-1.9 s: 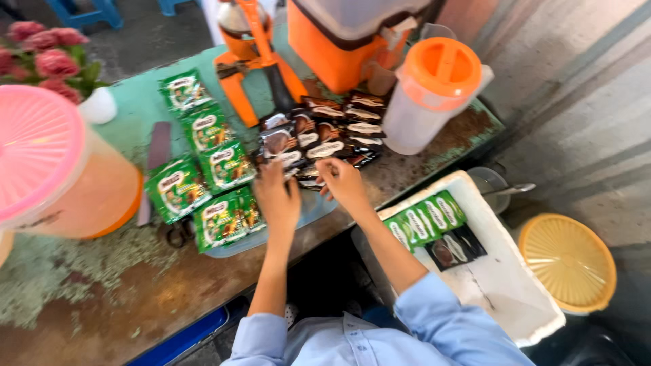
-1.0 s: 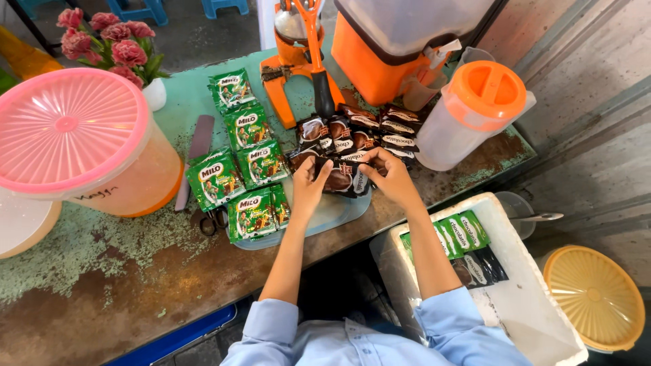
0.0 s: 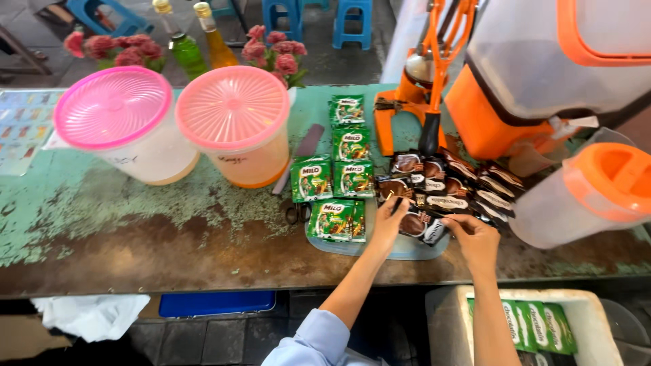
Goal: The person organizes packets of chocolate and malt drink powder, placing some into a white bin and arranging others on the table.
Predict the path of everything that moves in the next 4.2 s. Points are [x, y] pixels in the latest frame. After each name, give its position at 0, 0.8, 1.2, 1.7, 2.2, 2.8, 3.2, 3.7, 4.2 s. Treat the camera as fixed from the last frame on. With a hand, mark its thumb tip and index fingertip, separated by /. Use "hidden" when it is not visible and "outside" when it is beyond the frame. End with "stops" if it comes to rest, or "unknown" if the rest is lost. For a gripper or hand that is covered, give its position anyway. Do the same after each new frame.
dark brown Chocolatos packet: [420, 226] [423, 232] [425, 237] [435, 235] [415, 249] [438, 257] [572, 357] outside outside
left hand: [406, 200]/[411, 203] [416, 224]/[418, 217] [410, 215]/[413, 221] [427, 212]/[422, 216] [411, 229]/[405, 227] [439, 235]/[433, 219] [558, 304]/[567, 315] outside outside
right hand: [444, 220]/[445, 217] [435, 224]/[439, 225] [451, 225]/[444, 228] [452, 231]/[455, 229] [421, 256]/[424, 231] [451, 261]/[458, 242] outside outside outside

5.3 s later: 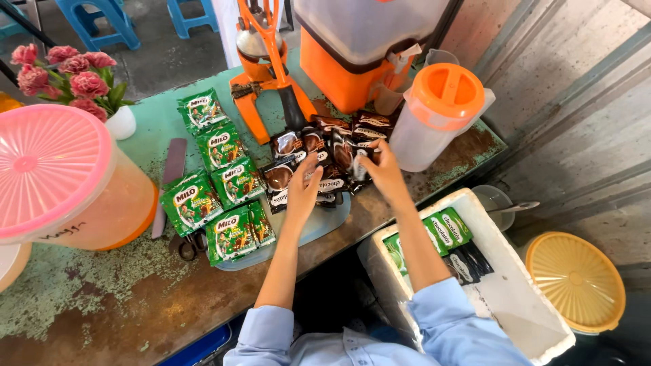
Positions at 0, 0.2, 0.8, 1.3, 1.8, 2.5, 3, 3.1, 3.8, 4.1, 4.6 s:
dark brown Chocolatos packet: [351, 160] [340, 176] [332, 187] [341, 192] [332, 188] [506, 254] [466, 276] [464, 274] [463, 272] [454, 273] [454, 273]
left hand: [321, 170]/[318, 155] [327, 166]/[325, 161] [307, 176]/[320, 187] [327, 172]/[329, 168] [314, 174]/[320, 183] [455, 226]/[460, 230] [457, 287]/[461, 288] [451, 283]/[452, 280] [441, 249]/[453, 251] [329, 192]/[343, 196] [303, 172]/[317, 171]
right hand: [361, 156]/[369, 151] [354, 162]/[358, 153] [343, 157]/[347, 163] [335, 158]/[339, 158] [343, 169]/[342, 176] [501, 268]/[505, 263] [464, 285]/[475, 285] [465, 284]/[476, 291] [480, 274]/[495, 273] [386, 191]/[375, 195] [367, 162]/[364, 164]

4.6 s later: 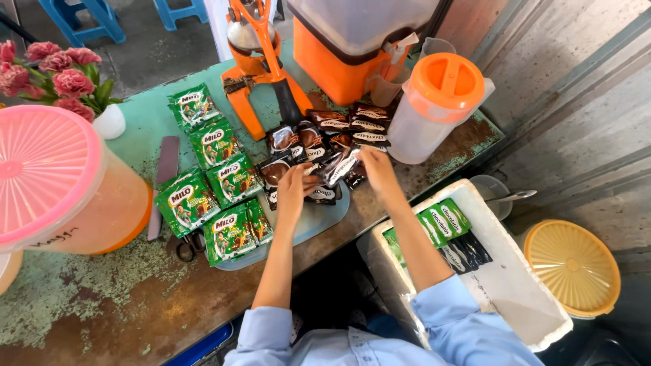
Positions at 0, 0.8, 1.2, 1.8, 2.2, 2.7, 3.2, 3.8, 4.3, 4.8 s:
dark brown Chocolatos packet: [339, 166] [336, 177] [330, 168] [434, 193] [478, 271] [455, 264] [457, 254] [438, 260] stops
dark brown Chocolatos packet: [276, 175] [276, 175] [276, 175] [276, 175] [276, 175] [276, 175] [276, 175] [276, 175] [313, 175] [321, 181]
left hand: [297, 165]/[311, 164] [320, 172]/[326, 171] [309, 181]/[313, 172] [402, 199]/[407, 195] [443, 264]/[446, 267] [433, 259]/[440, 259] [448, 261]/[449, 259] [289, 187]/[273, 170] [294, 170]/[300, 172] [292, 178]/[303, 176]
right hand: [361, 152]/[358, 155] [326, 137]/[335, 145] [345, 146]/[344, 154] [442, 197]/[442, 189] [477, 279]/[485, 274] [449, 272]/[460, 277] [459, 270]/[482, 275] [289, 179]/[298, 181] [313, 154]/[318, 151] [318, 149]/[322, 156]

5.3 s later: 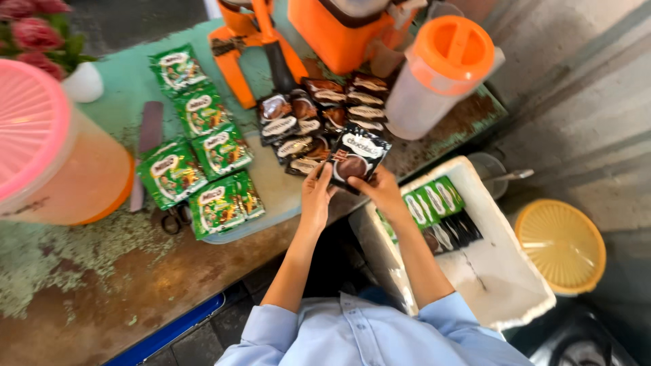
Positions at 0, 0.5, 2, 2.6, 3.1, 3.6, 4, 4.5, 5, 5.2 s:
dark brown Chocolatos packet: [357, 158] [478, 246] [436, 232] [432, 247] [432, 247] [432, 247] [432, 247] hidden hidden hidden
dark brown Chocolatos packet: [308, 159] [308, 159] [308, 159] [331, 163] [328, 174] [322, 177] [329, 177] [425, 194] [444, 254] [436, 246]
left hand: [326, 166]/[333, 162] [430, 217]/[441, 218] [426, 228]/[434, 230] [280, 182]/[295, 182] [312, 162]/[313, 166] [295, 169]/[304, 165] [299, 172]/[311, 163] [406, 192]/[405, 187] [435, 253]/[440, 255] [422, 255]/[430, 257]
right hand: [351, 181]/[353, 167] [464, 258]/[470, 254] [455, 219]/[465, 214] [340, 160]/[345, 156] [337, 142]/[338, 152] [331, 142]/[328, 154] [358, 131]/[349, 154] [423, 211]/[425, 208] [446, 261]/[451, 259] [437, 256]/[445, 256]

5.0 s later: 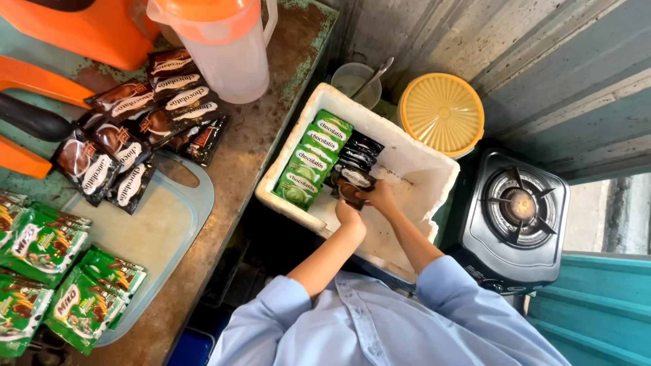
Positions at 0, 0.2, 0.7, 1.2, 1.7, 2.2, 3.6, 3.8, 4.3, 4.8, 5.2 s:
dark brown Chocolatos packet: [353, 187] [345, 182] [344, 181] [330, 190] [330, 190] hidden hidden hidden hidden hidden hidden
dark brown Chocolatos packet: [130, 185] [130, 185] [130, 185] [130, 185] [146, 182] [143, 182] [346, 189] [345, 187] [323, 199] hidden hidden
dark brown Chocolatos packet: [84, 164] [84, 164] [84, 164] [84, 164] [84, 164] [84, 164] [84, 164] [84, 164] [84, 164] [71, 172] [142, 176]
left hand: [344, 192]/[350, 190] [337, 198]/[345, 195] [334, 181]/[342, 176] [111, 199]/[114, 181] [92, 213]/[88, 199] [127, 191]/[139, 185] [334, 191]/[340, 187] [335, 190]/[340, 184] [200, 160]/[206, 139] [101, 233]/[85, 222] [83, 219]/[84, 200]
right hand: [356, 194]/[360, 189] [349, 192]/[355, 187] [349, 181]/[368, 175] [187, 168]/[195, 175] [158, 157]/[166, 156] [134, 163]/[141, 158] [351, 200]/[356, 207] [350, 200]/[358, 205] [260, 150]/[261, 157] [73, 183]/[104, 167] [106, 149]/[121, 150]

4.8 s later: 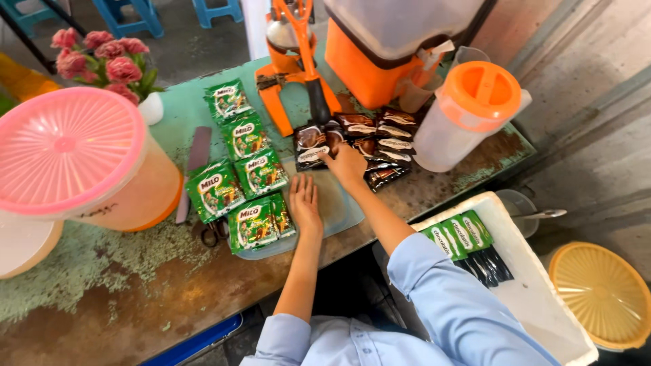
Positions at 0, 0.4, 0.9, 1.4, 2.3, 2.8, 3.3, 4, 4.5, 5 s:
dark brown Chocolatos packet: [310, 145] [353, 174] [353, 187] [349, 184] [466, 288] [462, 287] [459, 284] [456, 286] [456, 286] hidden
dark brown Chocolatos packet: [335, 137] [335, 137] [335, 137] [335, 137] [335, 137] [335, 137] [335, 137] [335, 137] [348, 181] [373, 194]
left hand: [299, 190]/[295, 178] [314, 176]/[315, 166] [333, 175]/[343, 183] [323, 178]/[336, 183] [467, 294]/[470, 285] [447, 284]/[450, 284] [459, 284]/[447, 272] [331, 156]/[311, 157] [358, 202]/[355, 209] [363, 194]/[364, 192]
right hand: [319, 153]/[336, 155] [367, 148]/[369, 153] [363, 152]/[357, 158] [399, 159]/[380, 169] [462, 304]/[466, 300] [456, 299]/[464, 304] [459, 299]/[466, 303] [382, 214]/[386, 206] [364, 186]/[362, 183] [401, 181]/[398, 180]

